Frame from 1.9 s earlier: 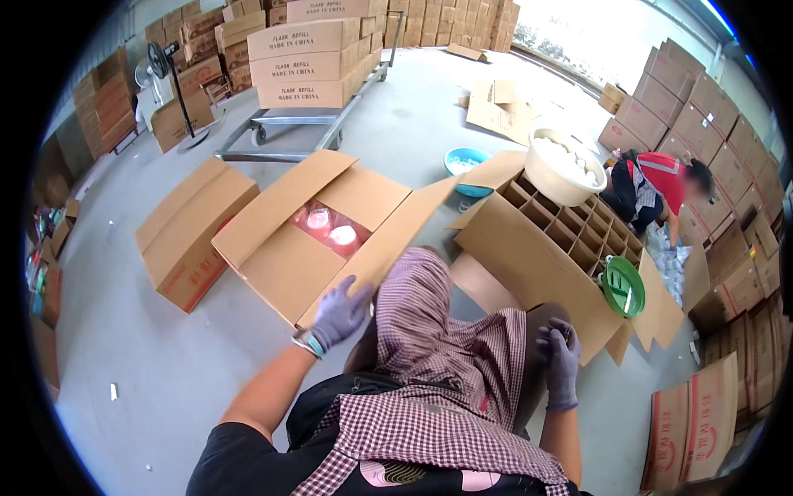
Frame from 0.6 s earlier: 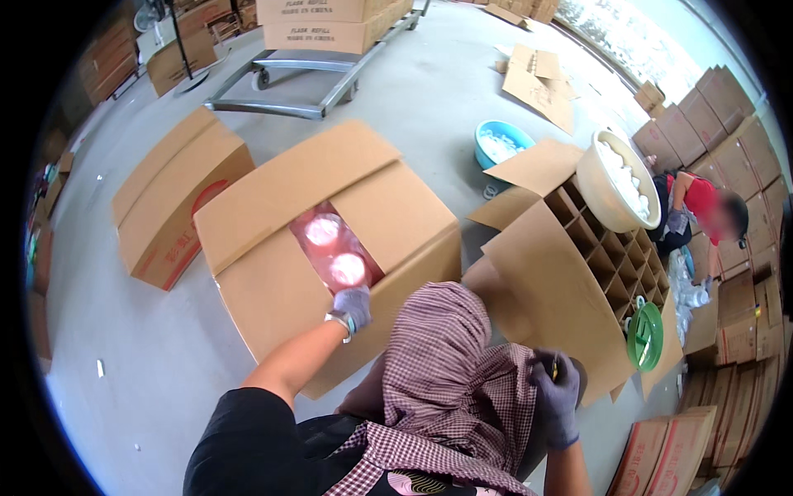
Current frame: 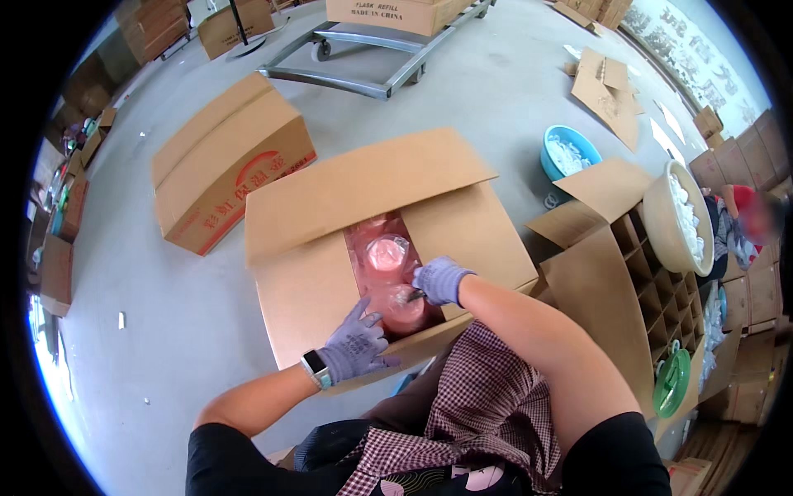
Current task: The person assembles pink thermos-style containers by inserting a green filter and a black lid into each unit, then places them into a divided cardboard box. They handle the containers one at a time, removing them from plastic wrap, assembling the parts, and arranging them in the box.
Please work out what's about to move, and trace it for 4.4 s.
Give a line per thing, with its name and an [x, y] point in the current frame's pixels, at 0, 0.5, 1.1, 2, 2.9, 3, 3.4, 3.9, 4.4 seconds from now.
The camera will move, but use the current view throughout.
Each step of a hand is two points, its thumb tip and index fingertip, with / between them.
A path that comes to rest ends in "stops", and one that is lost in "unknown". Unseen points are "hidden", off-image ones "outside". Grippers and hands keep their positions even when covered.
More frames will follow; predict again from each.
cardboard box of pink thermoses: [384, 258] [379, 237] [407, 264] [421, 264] [391, 268] [387, 263] [372, 246] [385, 241] [379, 224]
black and yellow utility knife: [418, 294] [570, 184] [585, 188] [557, 189] [536, 253] [532, 244] [492, 214] [486, 201] [511, 199]
left hand: [395, 362]/[371, 349] [208, 351]/[195, 350] [266, 330]/[280, 329] [241, 305]/[234, 304] [256, 286]/[243, 280] [241, 276]/[231, 270] [213, 185]/[197, 173] [229, 178]/[221, 164] [258, 225]/[256, 227]
right hand: [432, 295]/[427, 288] [571, 197]/[574, 199] [581, 190]/[586, 189] [552, 190]/[556, 182] [526, 255]/[523, 251] [525, 246]/[522, 241] [485, 212]/[489, 198] [487, 204]/[493, 204] [504, 199]/[506, 198]

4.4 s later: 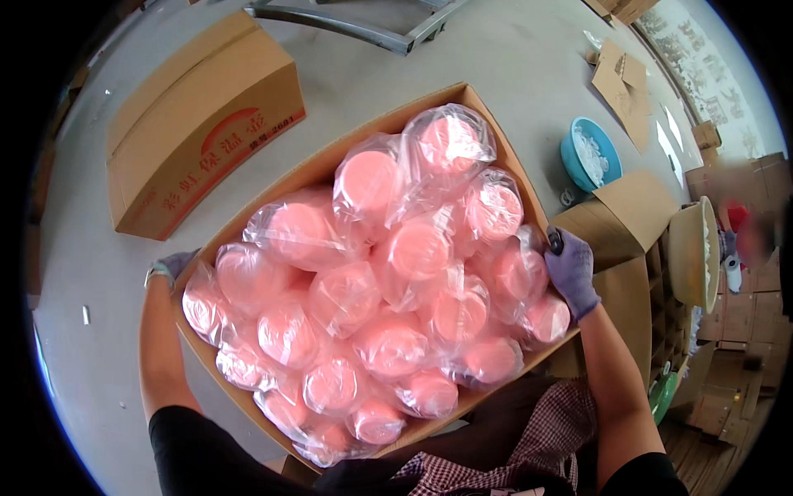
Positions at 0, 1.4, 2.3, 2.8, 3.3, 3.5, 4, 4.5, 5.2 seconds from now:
cardboard box of pink thermoses: [378, 279] [427, 258] [415, 219] stops
black and yellow utility knife: [555, 241] [590, 293] outside outside outside outside hidden hidden hidden
left hand: [201, 253]/[199, 252] [284, 316]/[267, 303] outside/[604, 485] outside outside outside outside [473, 465]/[496, 442] [427, 445]/[421, 454]
right hand: [547, 242]/[548, 236] [585, 293]/[590, 286] outside outside outside outside outside [521, 476]/[521, 461] outside

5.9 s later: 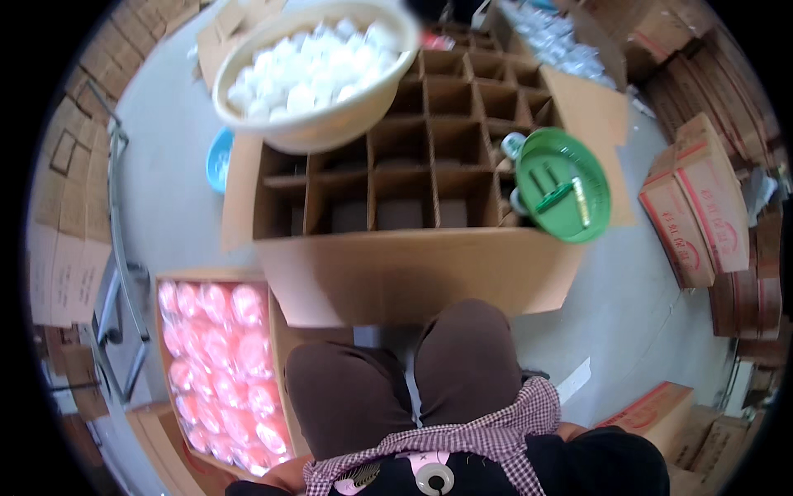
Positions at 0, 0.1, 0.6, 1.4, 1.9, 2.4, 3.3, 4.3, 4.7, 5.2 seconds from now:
green round tray with tools: [561, 184] [561, 184] [554, 174] [442, 81] [444, 91] stops
bunch of clear plastic bags: hidden hidden hidden hidden [252, 436] [260, 444] [251, 445] [259, 460] [255, 446] [237, 444]
left hand: [337, 389]/[352, 393] [331, 386]/[347, 390] [288, 409]/[307, 409] [254, 354]/[270, 346] [265, 439]/[255, 440] [267, 458]/[267, 461] [231, 447]/[228, 448] [306, 472]/[296, 473] [304, 463]/[302, 463] [259, 475]/[230, 471]
right hand: [524, 379]/[519, 386] [522, 368]/[518, 374] [565, 213]/[559, 217] [455, 120]/[457, 122] [444, 232]/[435, 219] [378, 280]/[368, 261] [355, 299]/[347, 275] [297, 447]/[285, 445] [272, 430]/[263, 419] [275, 444]/[268, 446]

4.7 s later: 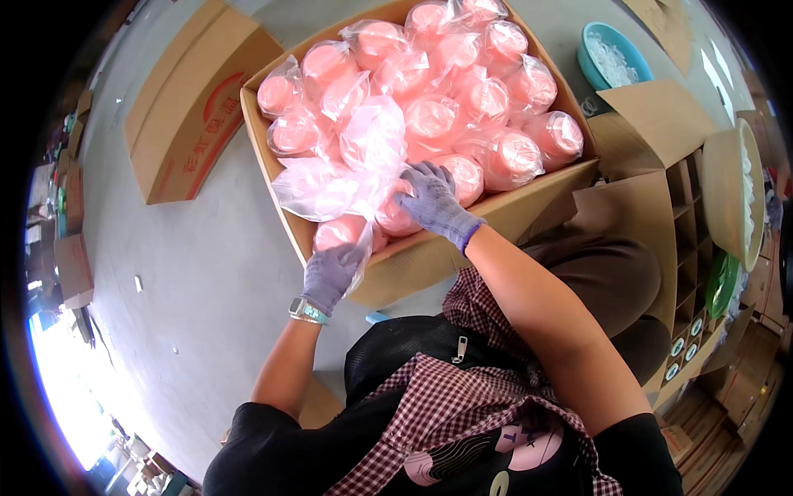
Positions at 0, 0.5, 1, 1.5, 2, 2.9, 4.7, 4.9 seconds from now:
bunch of clear plastic bags: [344, 180] [349, 159] [343, 191] [352, 183] [355, 176] [411, 187] [488, 108] [491, 109]
pink cup lid: hidden hidden hidden hidden hidden [333, 239] [333, 239] [346, 228]
left hand: [364, 256]/[349, 249] [377, 236]/[361, 188] [355, 197]/[360, 191] [358, 171]/[367, 146] [336, 184]/[337, 165] [322, 201]/[325, 176] [330, 196]/[315, 162] [351, 249]/[333, 207]
right hand: [395, 199]/[398, 179] [389, 215]/[380, 207] [406, 218]/[393, 212] [428, 203]/[424, 170] [364, 183]/[328, 145] [487, 145]/[481, 135] [480, 124]/[475, 122] [507, 151]/[518, 127]

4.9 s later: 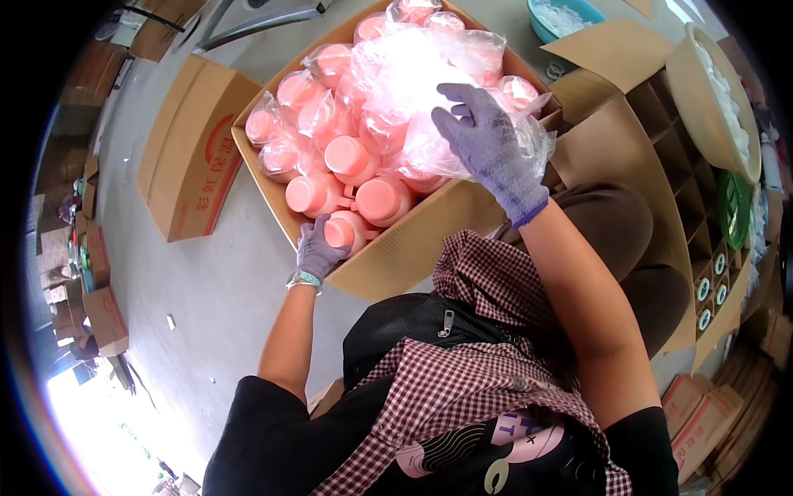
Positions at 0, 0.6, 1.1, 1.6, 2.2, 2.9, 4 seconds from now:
bunch of clear plastic bags: [440, 93] [378, 74] stops
pink cup lid: [339, 232] [337, 225] [297, 188] [534, 193] [708, 190] [704, 191] [698, 185]
pink thermos shell with handle: [353, 233] [353, 233] [353, 233] [353, 233] [337, 215] hidden [709, 414]
left hand: [349, 251]/[326, 217] [344, 242]/[320, 209] [312, 200]/[285, 167] [310, 210]/[302, 190] [314, 212]/[270, 153] unknown
right hand: [435, 116]/[444, 94] [454, 196]/[453, 164] [467, 206]/[468, 171] [525, 253]/[557, 166] [711, 203]/[734, 208] [719, 215]/[757, 213] unknown

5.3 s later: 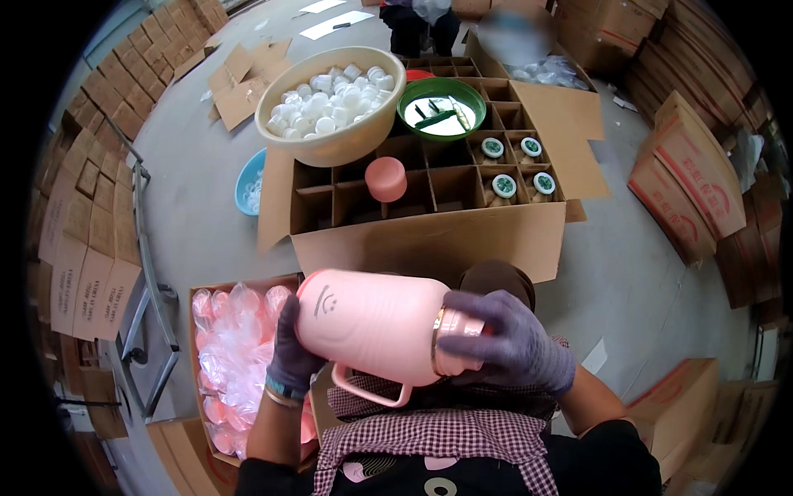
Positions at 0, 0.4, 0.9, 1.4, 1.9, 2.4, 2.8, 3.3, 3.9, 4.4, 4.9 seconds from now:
pink thermos shell with handle: [384, 329] [453, 267] [450, 266] [502, 263] [601, 253] [585, 254] [573, 243] [463, 357] [381, 414] [403, 431] [376, 333]
pink round thermos base: [304, 312] [378, 283] [345, 253] [381, 245] [316, 187] [308, 203] stops
silver glass thermos liner: [502, 191] [502, 191] [502, 191] [502, 191] [502, 191] [501, 185] [451, 281] [394, 406] [421, 433] [432, 433] [449, 317]
left hand: [287, 297]/[328, 284] [427, 329]/[384, 228] [394, 278]/[357, 218] [415, 272]/[388, 208] [339, 180]/[309, 159] [507, 195]/[496, 169] [438, 314]/[398, 175] [366, 424]/[349, 375] [363, 371]/[351, 326] [366, 385]/[359, 338] [318, 386]/[309, 358]
right hand: [465, 368]/[444, 340] [579, 243]/[514, 245] [547, 284]/[529, 253] [596, 284]/[585, 249] [650, 281]/[651, 269] [644, 279]/[634, 268] [652, 250]/[635, 232] [529, 303]/[516, 290] outside/[470, 481] outside/[516, 467] [440, 375]/[499, 266]

